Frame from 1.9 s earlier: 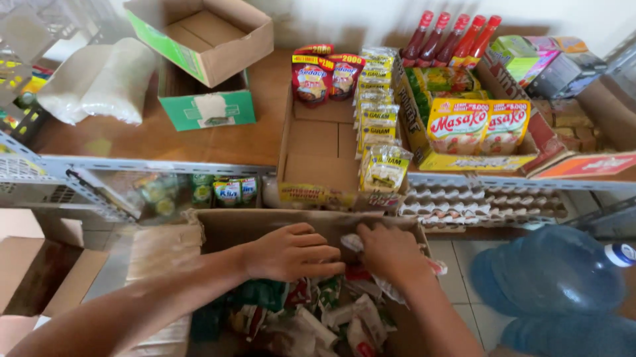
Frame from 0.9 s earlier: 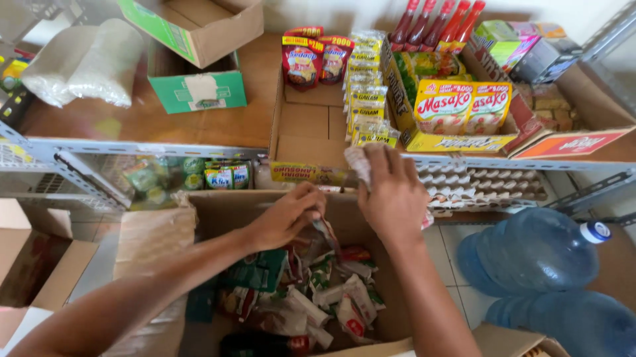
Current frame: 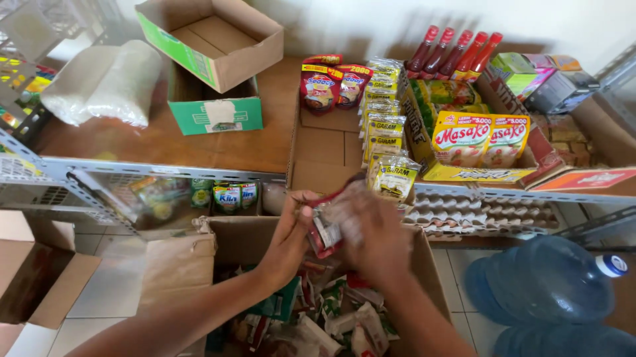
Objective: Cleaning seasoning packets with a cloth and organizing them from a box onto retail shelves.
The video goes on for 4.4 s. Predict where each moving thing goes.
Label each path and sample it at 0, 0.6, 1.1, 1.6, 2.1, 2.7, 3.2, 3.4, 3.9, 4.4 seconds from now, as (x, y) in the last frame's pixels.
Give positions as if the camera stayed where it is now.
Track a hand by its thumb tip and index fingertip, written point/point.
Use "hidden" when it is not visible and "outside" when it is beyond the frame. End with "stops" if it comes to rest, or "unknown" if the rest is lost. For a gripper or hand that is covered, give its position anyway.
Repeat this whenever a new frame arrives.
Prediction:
red and white checkered cloth: (350, 213) (397, 250) (391, 274) (351, 212) (326, 228) (315, 241) (324, 245) (340, 228) (348, 221) (334, 225)
red Sedaap seasoning pouch: (326, 223) (336, 214) (357, 230) (328, 228) (321, 211) (314, 209) (323, 216) (325, 237) (323, 230) (301, 212)
left hand: (307, 206)/(318, 201) (294, 201)/(315, 193) (354, 266)/(352, 203) (315, 223)/(341, 229) (295, 209)/(334, 216) (282, 202)/(332, 209) (295, 212)/(336, 223) (298, 215)/(342, 224) (302, 215)/(337, 213) (275, 191)/(309, 174)
right hand: (347, 230)/(347, 200) (382, 216)/(384, 198) (369, 237)/(361, 222) (361, 221)/(367, 204) (325, 248)/(334, 215) (321, 256)/(307, 239) (325, 258)/(313, 242) (333, 251)/(331, 231) (337, 247)/(325, 231) (328, 246)/(316, 235)

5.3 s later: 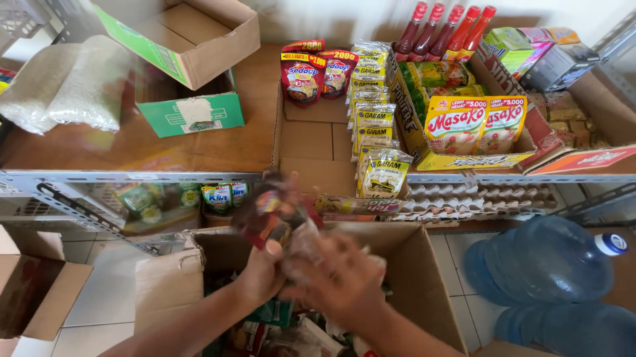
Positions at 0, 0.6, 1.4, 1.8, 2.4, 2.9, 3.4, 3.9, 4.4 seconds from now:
red and white checkered cloth: (310, 248) (310, 265) (330, 226) (348, 285) (332, 231) (319, 259) (365, 268) (376, 273) (385, 264)
red Sedaap seasoning pouch: (276, 216) (298, 228) (270, 226) (293, 223) (305, 246) (298, 224) (288, 199) (323, 102) (331, 87)
left hand: (275, 238)/(282, 182) (267, 210)/(310, 182) (225, 197)/(262, 158) (260, 205)/(259, 169) (287, 222)/(321, 215) (261, 206)/(310, 204) (272, 174)/(288, 178) (317, 88)/(319, 76) (322, 82)/(323, 65)
right hand: (298, 274)/(299, 252) (294, 279)/(278, 262) (312, 251)/(301, 241) (324, 246)/(321, 235) (316, 255)/(308, 244) (303, 281)/(284, 271) (336, 292)/(312, 271) (330, 310)/(307, 288) (334, 287)/(319, 280)

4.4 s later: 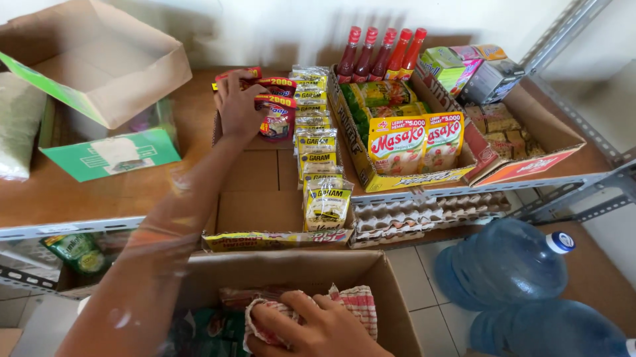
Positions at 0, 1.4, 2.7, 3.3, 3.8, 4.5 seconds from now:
red and white checkered cloth: (328, 311) (401, 302) (323, 293) (300, 327) (304, 339) (306, 327)
red Sedaap seasoning pouch: hidden hidden (254, 291) (236, 267) (252, 325) (242, 298)
left hand: (267, 112)/(266, 95) (293, 332)/(305, 331) (235, 280)/(234, 276) (195, 245)/(194, 230) (252, 307)/(249, 291) (235, 274)/(229, 275)
right hand: (273, 346)/(253, 341) (335, 296)/(339, 293) (297, 271)/(296, 259) (266, 287)/(271, 273) (262, 323)/(265, 308) (264, 305)/(269, 283)

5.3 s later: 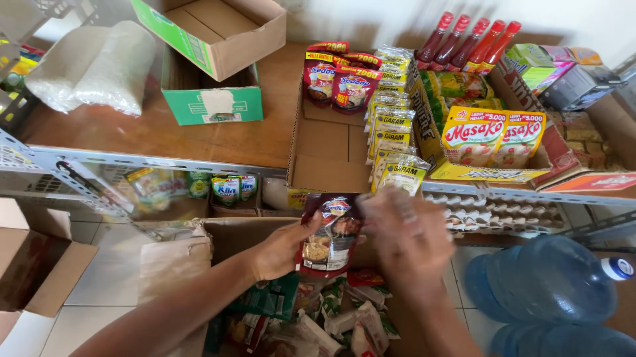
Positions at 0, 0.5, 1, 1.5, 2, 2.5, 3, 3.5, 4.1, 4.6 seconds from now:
red and white checkered cloth: (397, 213) (365, 215) (348, 219) (350, 213) (330, 236) (341, 280) (360, 221) (315, 242) (349, 213) (335, 227)
red Sedaap seasoning pouch: (329, 234) (323, 238) (309, 206) (306, 206) (303, 203) (300, 213) (322, 232) (314, 227) (315, 241) (313, 236)
left hand: (317, 213)/(350, 226) (307, 209)/(343, 229) (278, 181)/(333, 190) (273, 180)/(326, 186) (278, 184)/(330, 184) (291, 194)/(319, 171) (306, 198)/(334, 211) (283, 199)/(330, 193) (289, 196)/(341, 197) (283, 187)/(337, 182)
right hand: (375, 214)/(372, 199) (340, 229)/(337, 213) (334, 235)/(330, 223) (334, 226)/(331, 213) (317, 256)/(313, 226) (342, 240)/(335, 222) (361, 230)/(379, 217) (309, 270)/(301, 248) (329, 241)/(322, 224) (322, 254)/(313, 238)

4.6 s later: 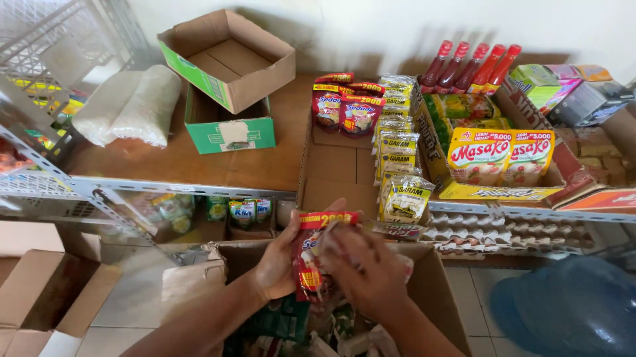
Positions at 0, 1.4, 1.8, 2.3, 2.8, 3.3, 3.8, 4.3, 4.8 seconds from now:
red and white checkered cloth: (340, 246) (349, 232) (323, 277) (327, 285) (369, 287) (320, 278) (335, 285) (369, 295) (380, 286)
red Sedaap seasoning pouch: (320, 254) (302, 232) (325, 244) (311, 238) (318, 256) (292, 269) (286, 242) (333, 142) (334, 116)
left hand: (292, 208)/(342, 204) (265, 197)/(308, 183) (289, 214)/(335, 204) (274, 206)/(322, 196) (280, 222)/(320, 223) (297, 227)/(309, 236) (274, 214)/(284, 215) (335, 122)/(340, 106) (327, 100)/(329, 94)
right hand: (329, 271)/(319, 256) (340, 257)/(331, 240) (320, 290)/(305, 278) (309, 302)/(294, 293) (339, 266)/(348, 241) (307, 298)/(306, 283) (315, 304)/(308, 289) (325, 318)/(317, 306) (335, 313)/(326, 303)

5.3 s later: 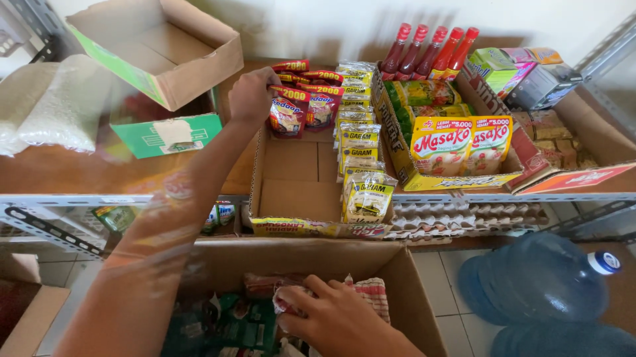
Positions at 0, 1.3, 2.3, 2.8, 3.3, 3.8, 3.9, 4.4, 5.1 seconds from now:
red and white checkered cloth: (343, 299) (426, 312) outside outside (393, 285) (376, 274) (380, 271) (336, 212) (271, 261)
red Sedaap seasoning pouch: hidden hidden hidden hidden (292, 250) (307, 227) (298, 240) (271, 230) (290, 215)
left hand: (274, 91)/(275, 81) (273, 331)/(276, 327) outside outside (254, 274)/(255, 277) (229, 225)/(250, 209) (217, 223)/(266, 213) (229, 238)/(279, 227) (250, 247)/(285, 234)
right hand: (297, 334)/(290, 324) (353, 300)/(351, 297) outside outside (359, 234)/(367, 219) (363, 227)/(359, 209) (356, 231)/(351, 209) (314, 223)/(318, 198) (271, 276)/(255, 266)

